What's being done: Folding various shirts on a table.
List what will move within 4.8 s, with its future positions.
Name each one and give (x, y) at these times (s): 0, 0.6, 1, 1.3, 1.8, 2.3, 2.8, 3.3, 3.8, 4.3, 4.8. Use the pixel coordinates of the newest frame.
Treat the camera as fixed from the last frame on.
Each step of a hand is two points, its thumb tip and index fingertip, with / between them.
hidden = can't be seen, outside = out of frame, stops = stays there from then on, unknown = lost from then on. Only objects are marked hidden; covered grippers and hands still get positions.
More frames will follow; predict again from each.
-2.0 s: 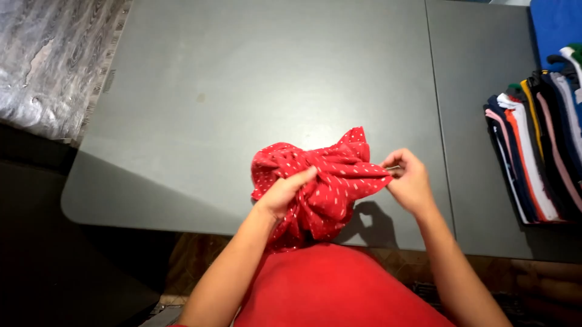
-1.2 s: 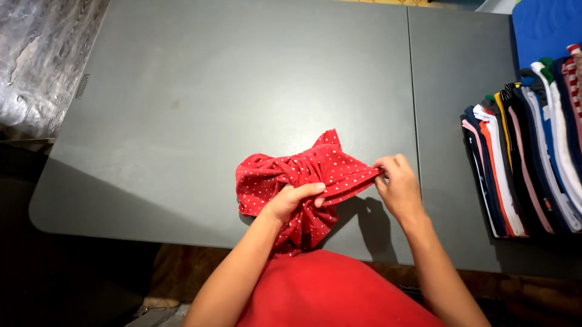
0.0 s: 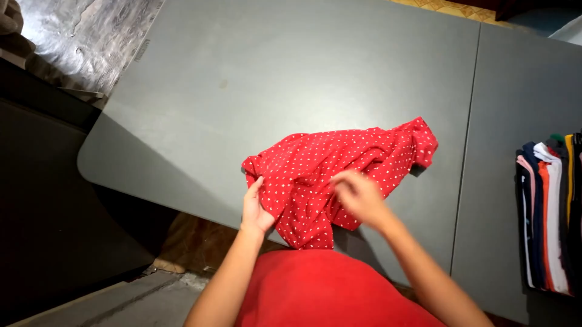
red polka-dot T-shirt: (329, 171) (338, 166) (344, 175) (344, 175) (346, 172) (349, 174) (340, 209) (273, 81) (317, 134) (361, 146) (355, 165)
left hand: (260, 178)/(275, 171) (300, 178)/(300, 176) (264, 185)/(264, 180) (252, 186)/(234, 162) (255, 177)/(245, 161) (288, 154)/(293, 144) (320, 189)/(326, 183) (205, 183)/(218, 166) (376, 267)/(382, 262) (268, 165)/(255, 145) (251, 252)/(259, 213)
right hand: (338, 188)/(334, 180) (340, 172)/(337, 165) (434, 183)/(430, 179) (422, 183)/(424, 180) (434, 193)/(443, 192) (408, 157)/(413, 127) (365, 179)/(355, 178) (413, 107)/(404, 96) (479, 124)/(488, 116) (400, 196)/(414, 177) (427, 283)/(434, 261)

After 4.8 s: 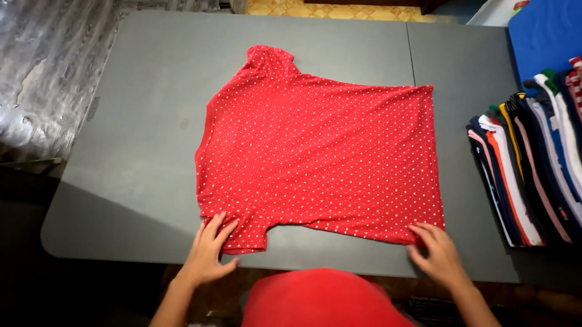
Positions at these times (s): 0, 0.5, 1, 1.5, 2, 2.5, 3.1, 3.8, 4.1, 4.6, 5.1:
red polka-dot T-shirt: (318, 153) (319, 157) (323, 152) (320, 149) (318, 159) (317, 169) (317, 172) (301, 167) (288, 164) (276, 164) (282, 157)
left hand: (236, 260)/(236, 219) (201, 246)/(207, 235) (193, 138)/(203, 143) (202, 166)/(194, 170) (204, 182)/(195, 187) (200, 195)/(192, 198) (199, 208)/(191, 206) (229, 185)/(203, 170) (229, 184)/(205, 167) (224, 172)/(207, 160) (201, 138)/(195, 134)
right hand: (411, 248)/(412, 225) (447, 238)/(442, 226) (465, 175)/(467, 171) (444, 183)/(450, 195) (436, 195)/(445, 199) (445, 209)/(453, 216) (439, 219)/(453, 227) (313, 166)/(313, 156) (213, 154)/(221, 149) (231, 103)/(230, 102) (241, 95)/(242, 91)

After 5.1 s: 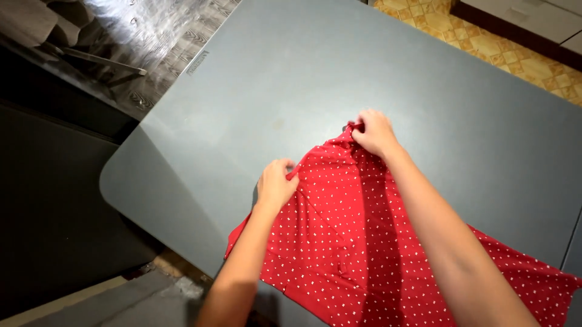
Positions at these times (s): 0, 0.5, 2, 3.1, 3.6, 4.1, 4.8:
red polka-dot T-shirt: (377, 241) (385, 240) (386, 268) (389, 284) (392, 287) (377, 281) (376, 276)
left hand: (296, 174)/(290, 165) (298, 163)/(293, 159) (378, 150)/(367, 121) (271, 261)/(284, 255) (290, 183)/(286, 169) (312, 198)/(304, 176) (333, 259)/(325, 221)
right hand: (356, 130)/(360, 125) (396, 99)/(396, 94) (519, 271)/(548, 258) outside (544, 315)/(556, 316) (514, 319)/(540, 306) outside

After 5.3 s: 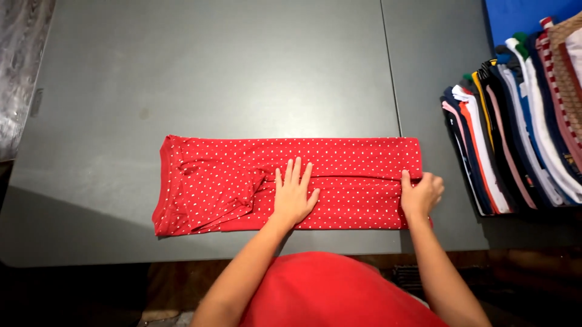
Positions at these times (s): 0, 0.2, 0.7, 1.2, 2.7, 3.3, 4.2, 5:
red polka-dot T-shirt: (291, 184) (293, 185) (319, 184) (282, 195) (288, 197) (303, 195) (352, 143) (343, 183)
left hand: (317, 190)/(308, 163) (314, 192)/(308, 166) (347, 194)/(345, 171) (198, 177)/(231, 164) (297, 218)/(295, 191) (286, 169)/(271, 145) (334, 97)/(341, 87) (339, 204)/(345, 187)
right hand: (404, 173)/(424, 175) (407, 171)/(420, 176) (415, 140)/(399, 145) (240, 184)/(253, 163) (304, 210)/(307, 184) (339, 172)/(354, 151) (411, 160)/(414, 148) (361, 200)/(362, 181)

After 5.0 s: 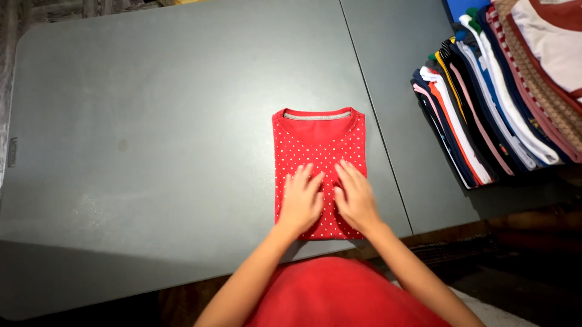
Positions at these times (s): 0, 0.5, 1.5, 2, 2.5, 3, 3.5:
red polka-dot T-shirt: (320, 174) (325, 177) (426, 174) (531, 92) (528, 74) (547, 82) (556, 85)
left hand: (320, 196)/(323, 178) (304, 180)/(283, 163) (368, 161)/(367, 136) (480, 72)/(468, 40) (477, 57)/(464, 36) (511, 76)/(485, 48) (461, 16)/outside
right hand: (340, 189)/(338, 170) (355, 181)/(374, 168) (514, 155)/(482, 103) outside/(580, 31) outside outside (543, 119)/(559, 67)

